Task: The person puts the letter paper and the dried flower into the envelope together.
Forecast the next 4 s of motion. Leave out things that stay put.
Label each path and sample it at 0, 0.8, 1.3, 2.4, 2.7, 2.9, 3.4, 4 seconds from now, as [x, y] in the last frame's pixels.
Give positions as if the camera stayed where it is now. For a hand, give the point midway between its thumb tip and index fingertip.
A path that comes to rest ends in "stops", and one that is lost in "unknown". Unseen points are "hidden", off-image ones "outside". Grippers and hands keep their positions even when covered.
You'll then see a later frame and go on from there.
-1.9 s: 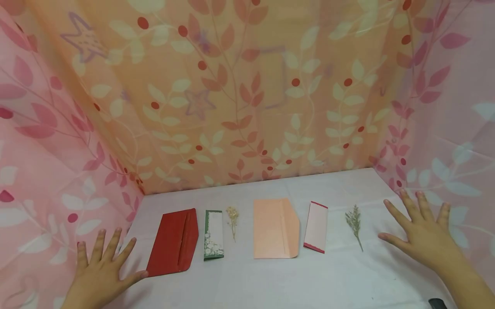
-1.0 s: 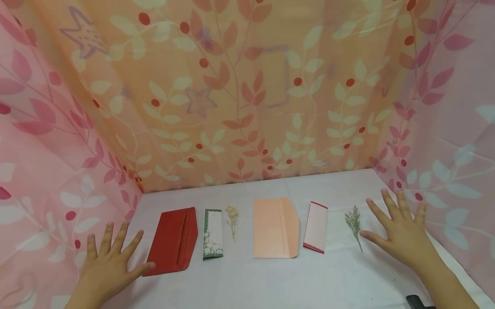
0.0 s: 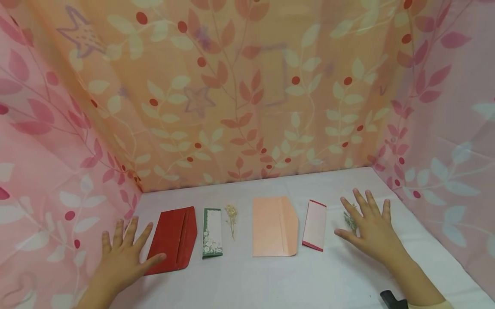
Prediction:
left hand: [156, 241] [162, 234] [163, 236] [165, 240] [166, 240] stops
right hand: [340, 217] [316, 221] [301, 222] [268, 227] [258, 228] [252, 229] [237, 230] [223, 230]

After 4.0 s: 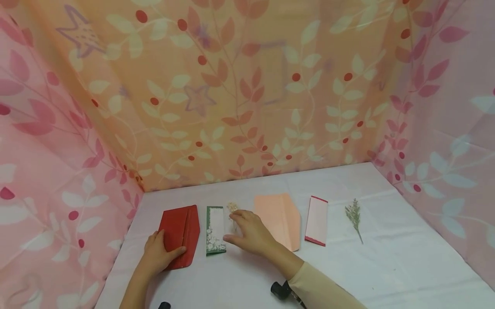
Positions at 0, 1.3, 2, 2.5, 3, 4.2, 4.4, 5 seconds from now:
green-bordered folded letter paper: [216, 230] [215, 230] [217, 230] [215, 230] [215, 229] [216, 227] [217, 223] [204, 228]
right hand: [226, 227] [219, 237] [219, 234] [219, 232] [220, 232] [222, 229] [223, 226] [210, 230]

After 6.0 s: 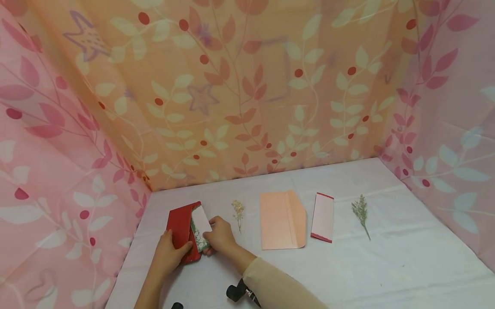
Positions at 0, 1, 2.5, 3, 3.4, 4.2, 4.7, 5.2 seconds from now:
green-bordered folded letter paper: [202, 228] [199, 228] [195, 228] [195, 227] [195, 230] [193, 230] [192, 229] [191, 224]
right hand: [205, 231] [203, 235] [200, 237] [200, 238] [200, 236] [196, 234] [194, 232] [189, 231]

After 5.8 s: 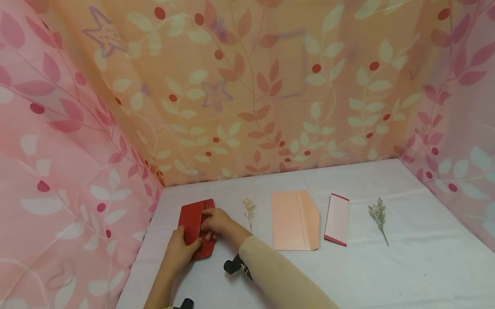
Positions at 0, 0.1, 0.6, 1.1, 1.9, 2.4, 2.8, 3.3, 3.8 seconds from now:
cream dried flower sprig: [249, 211] [249, 211] [249, 211] [249, 211] [249, 211] [250, 211] [249, 211] [245, 211] [240, 204]
right hand: [200, 221] [200, 221] [201, 225] [213, 223] [247, 217] [248, 223] [248, 224] [251, 222] [245, 219]

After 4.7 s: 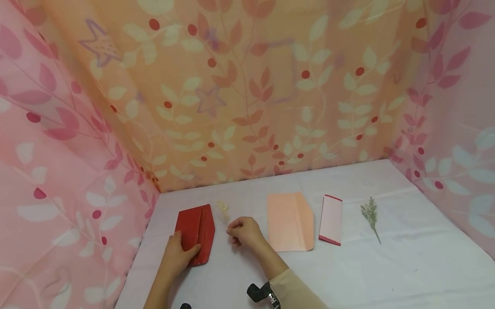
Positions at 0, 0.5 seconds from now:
cream dried flower sprig: [224, 213] [214, 215]
right hand: [226, 232] [216, 235]

